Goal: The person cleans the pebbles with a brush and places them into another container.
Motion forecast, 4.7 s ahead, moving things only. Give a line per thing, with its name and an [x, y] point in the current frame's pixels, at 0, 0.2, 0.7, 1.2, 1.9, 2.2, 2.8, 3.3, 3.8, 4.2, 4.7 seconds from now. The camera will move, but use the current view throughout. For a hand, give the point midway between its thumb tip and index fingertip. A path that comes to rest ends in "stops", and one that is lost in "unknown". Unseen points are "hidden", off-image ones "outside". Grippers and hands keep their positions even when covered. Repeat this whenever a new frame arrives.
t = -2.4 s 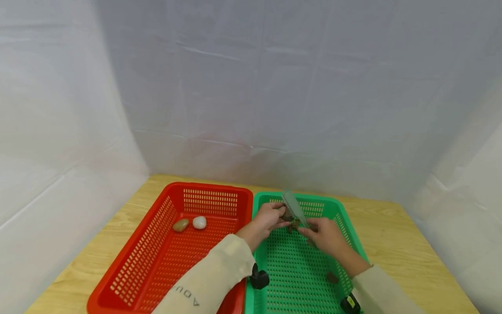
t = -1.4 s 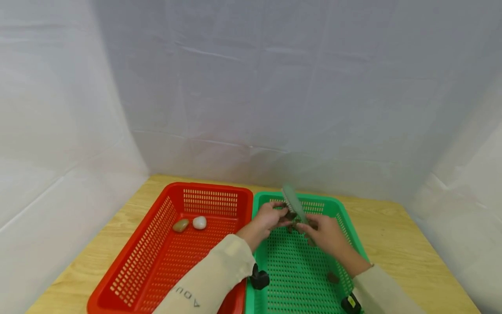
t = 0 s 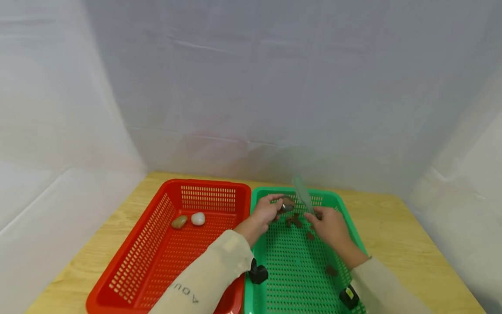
pale green scrub brush: [305, 197] [302, 196] [293, 202] [296, 204] [296, 198] [292, 203] [295, 203] [300, 194] [290, 202] [294, 204] [304, 199]
right hand: [298, 210] [296, 209] [288, 216] [291, 219] [290, 213] [287, 218] [290, 218] [293, 208] [287, 217] [290, 221] [297, 216]

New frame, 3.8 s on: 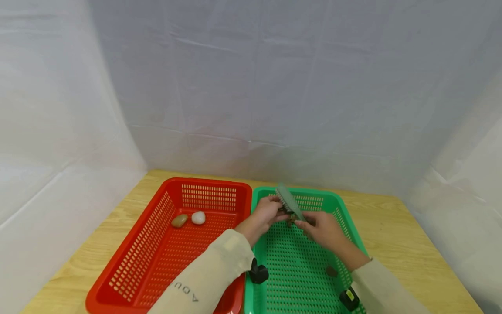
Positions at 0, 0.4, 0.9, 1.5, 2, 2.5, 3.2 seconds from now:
pale green scrub brush: [291, 202] [295, 205] [305, 200] [291, 204] [294, 208] [308, 207] [310, 200]
right hand: [287, 218] [290, 221] [297, 217] [287, 218] [291, 228] [300, 228] [301, 222]

